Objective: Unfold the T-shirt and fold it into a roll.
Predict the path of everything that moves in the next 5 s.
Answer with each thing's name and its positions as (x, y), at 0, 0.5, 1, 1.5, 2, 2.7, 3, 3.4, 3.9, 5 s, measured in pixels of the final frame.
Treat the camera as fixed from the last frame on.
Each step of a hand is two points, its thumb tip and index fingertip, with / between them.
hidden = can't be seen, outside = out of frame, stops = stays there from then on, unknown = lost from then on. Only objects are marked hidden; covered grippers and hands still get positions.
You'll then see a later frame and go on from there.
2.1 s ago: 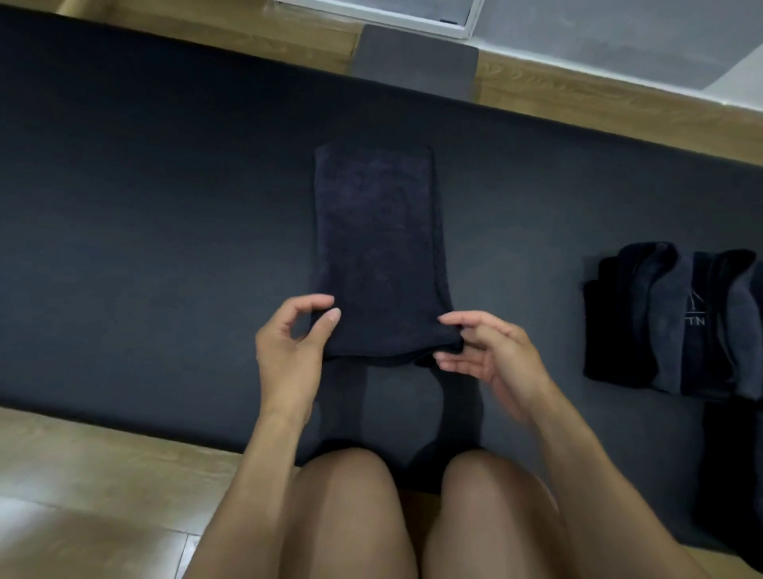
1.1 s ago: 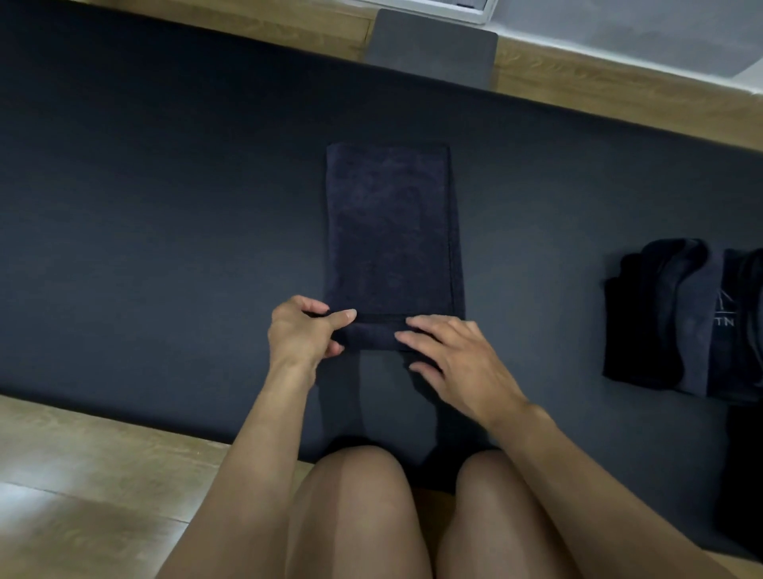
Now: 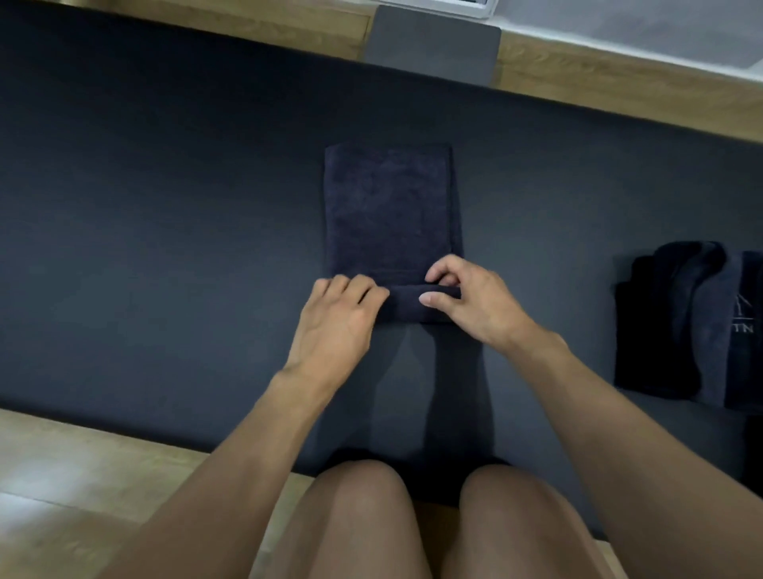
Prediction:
navy T-shirt: (391, 236) (393, 234) (388, 218) (388, 210) (388, 207) (394, 230) (384, 227) (385, 217) (380, 197) (710, 487)
left hand: (357, 310)/(375, 293) (358, 320)/(366, 291) (375, 265)/(376, 242) (364, 290)/(368, 255) (384, 259)/(379, 216) (377, 277)/(366, 239) (363, 261)/(367, 219) (367, 238)/(355, 191) (365, 188)/(347, 167) (753, 455)/(682, 439)
right hand: (423, 290)/(426, 281) (431, 318)/(419, 293) (416, 262)/(403, 246) (404, 240)/(394, 226) (399, 247)/(392, 223) (402, 279)/(389, 243) (394, 248)/(384, 213) (384, 228)/(373, 199) (395, 210)/(377, 167) (681, 484)/(755, 457)

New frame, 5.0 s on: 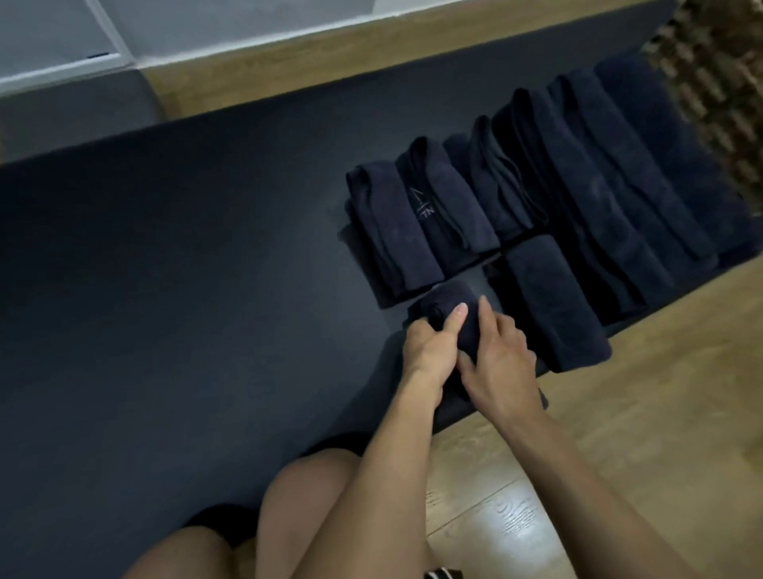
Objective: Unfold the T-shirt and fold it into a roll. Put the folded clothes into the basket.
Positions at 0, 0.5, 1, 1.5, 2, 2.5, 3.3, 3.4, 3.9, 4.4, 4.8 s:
navy T-shirt: (469, 340) (482, 333) (479, 329) (460, 334) stops
long navy cloth roll: (680, 149) (680, 149) (680, 149) (680, 149) (680, 149) (680, 149) (691, 140) (709, 118) outside outside outside
left hand: (465, 302)/(447, 316) (469, 305)/(453, 332) (458, 301)/(445, 326) (488, 307)/(469, 326) (629, 163)/(615, 178) (678, 94)/(649, 94) (676, 48)/(633, 56) (704, 19)/(652, 32) outside outside outside/(716, 36)
right hand: (452, 352)/(482, 299) (456, 344)/(488, 300) (455, 340)/(484, 290) (617, 293)/(609, 265) (716, 197)/(703, 214) (735, 207)/(750, 245) outside/(733, 221) outside/(745, 212) outside outside outside

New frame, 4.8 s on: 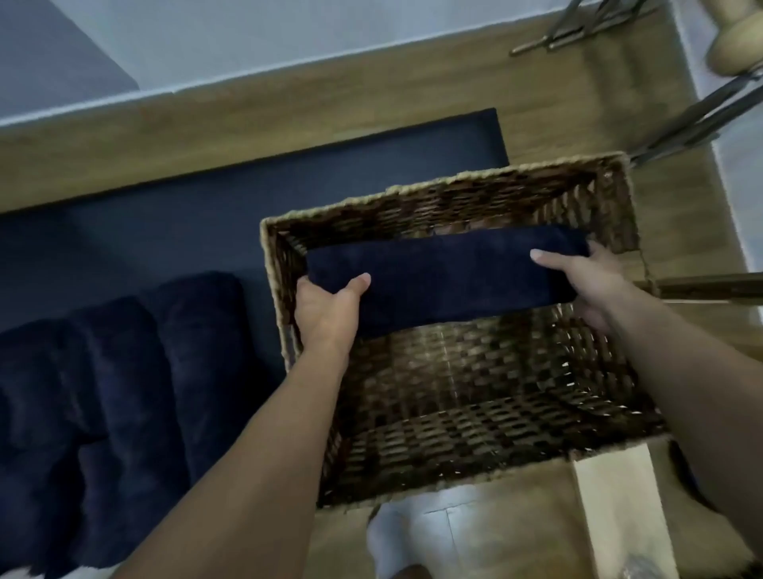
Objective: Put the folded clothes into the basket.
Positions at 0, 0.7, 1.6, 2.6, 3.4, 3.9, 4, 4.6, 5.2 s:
long navy cloth roll: (447, 277) (419, 261) stops
long navy cloth roll: (209, 364) (209, 364) (209, 364) (130, 354) (440, 316) (429, 329) (418, 335) (428, 319) (428, 311)
left hand: (363, 275)/(327, 271) (333, 283)/(327, 315) (191, 302)/(158, 264) (84, 173)/(57, 174) (344, 300)/(330, 323) (344, 341)/(334, 351) (336, 350)/(328, 358) (399, 313)/(398, 339) (390, 330)/(408, 332)
right hand: (525, 249)/(552, 238) (485, 236)/(537, 210) (195, 438)/(258, 411) (141, 501)/(225, 408) (546, 343)/(530, 286) (516, 330)/(506, 287) (512, 334)/(499, 292) (508, 319)/(540, 266) (483, 326)/(477, 317)

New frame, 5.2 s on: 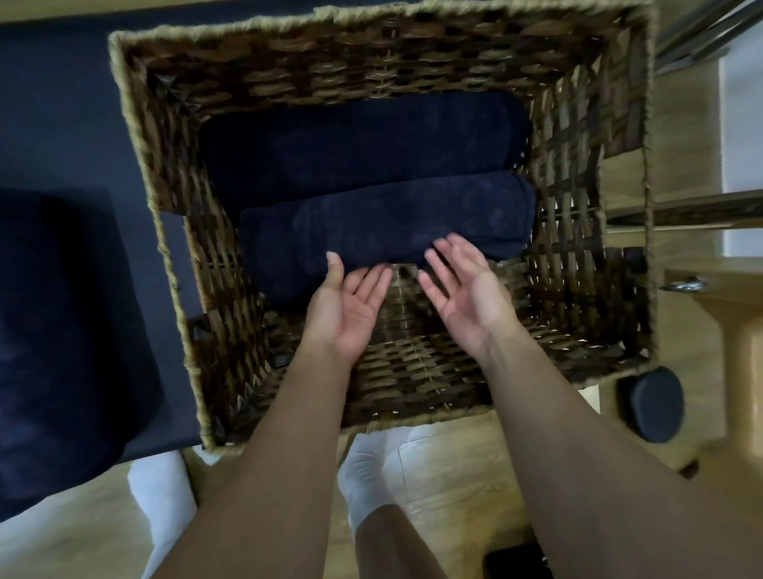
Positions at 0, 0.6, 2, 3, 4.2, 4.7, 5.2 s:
long navy cloth roll: (50, 346) (50, 346) outside (433, 311) (402, 318) (401, 316) (426, 310)
left hand: (339, 250)/(363, 256) (329, 252)/(350, 273) outside (319, 310)/(296, 340) (374, 317)/(385, 351) (312, 364)/(290, 308) (147, 317)/(174, 284)
right hand: (452, 249)/(446, 238) (408, 262)/(427, 245) outside/(17, 330) (558, 269)/(520, 312) (391, 310)/(447, 284) (456, 287)/(516, 286) (160, 296)/(137, 267)

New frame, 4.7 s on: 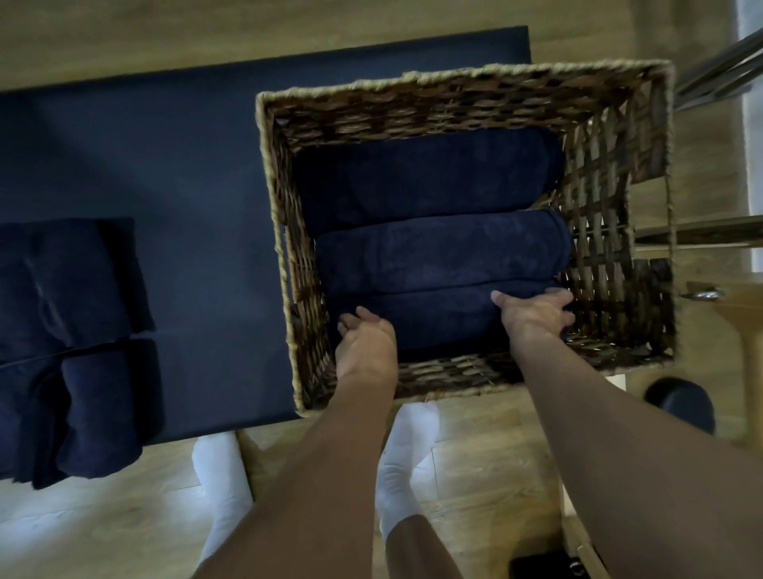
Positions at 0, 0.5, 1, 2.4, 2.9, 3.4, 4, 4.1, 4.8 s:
short navy cloth roll: (81, 284) (81, 284) (81, 284) (343, 148) (332, 201) (319, 204) stops
short navy cloth roll with logo: (18, 293) (18, 293) (18, 293) (18, 293) (18, 293) (18, 293) (18, 293) (18, 293) (9, 262)
left hand: (371, 355)/(352, 306) (282, 298)/(301, 275) (19, 325)/(15, 312) (325, 179)/(308, 143) (319, 221)/(327, 233) (275, 211)/(279, 185) outside outside (1, 273)/(2, 267)
right hand: (496, 294)/(550, 295) (293, 283)/(281, 261) (32, 314)/(48, 305) (319, 149)/(347, 168) (314, 206)/(347, 182) (301, 214)/(320, 178) outside outside/(8, 268) outside/(57, 249)

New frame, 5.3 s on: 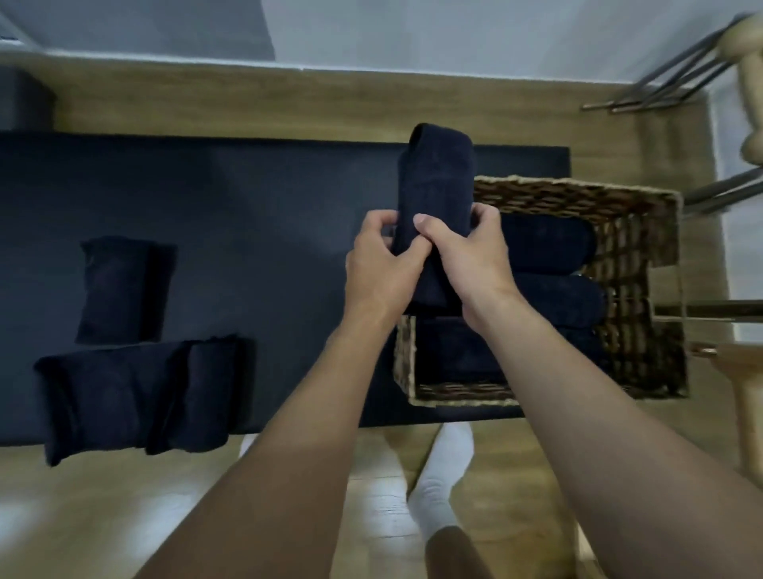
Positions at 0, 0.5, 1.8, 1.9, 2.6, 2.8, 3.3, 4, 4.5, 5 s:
short navy cloth roll with logo: (436, 215) (503, 249) (485, 254) stops
short navy cloth roll: (117, 290) (117, 290) (117, 290) (117, 290) (109, 277) (118, 260) (396, 234) (540, 261) (532, 247) (449, 292)
left hand: (425, 231)/(407, 218) (490, 264)/(474, 256) (201, 277)/(199, 282) (162, 285)/(153, 283) (127, 289)/(124, 293) (138, 265)/(150, 275) (406, 269)/(407, 257) (515, 286)/(505, 298) (499, 267)/(486, 279) (183, 344)/(187, 347)
right hand: (420, 210)/(454, 205) (489, 253)/(510, 242) (212, 267)/(232, 241) (162, 277)/(185, 257) (101, 268)/(146, 269) (104, 240)/(162, 248) (409, 218)/(425, 211) (528, 254)/(543, 241) (512, 245)/(542, 221) (209, 337)/(220, 321)

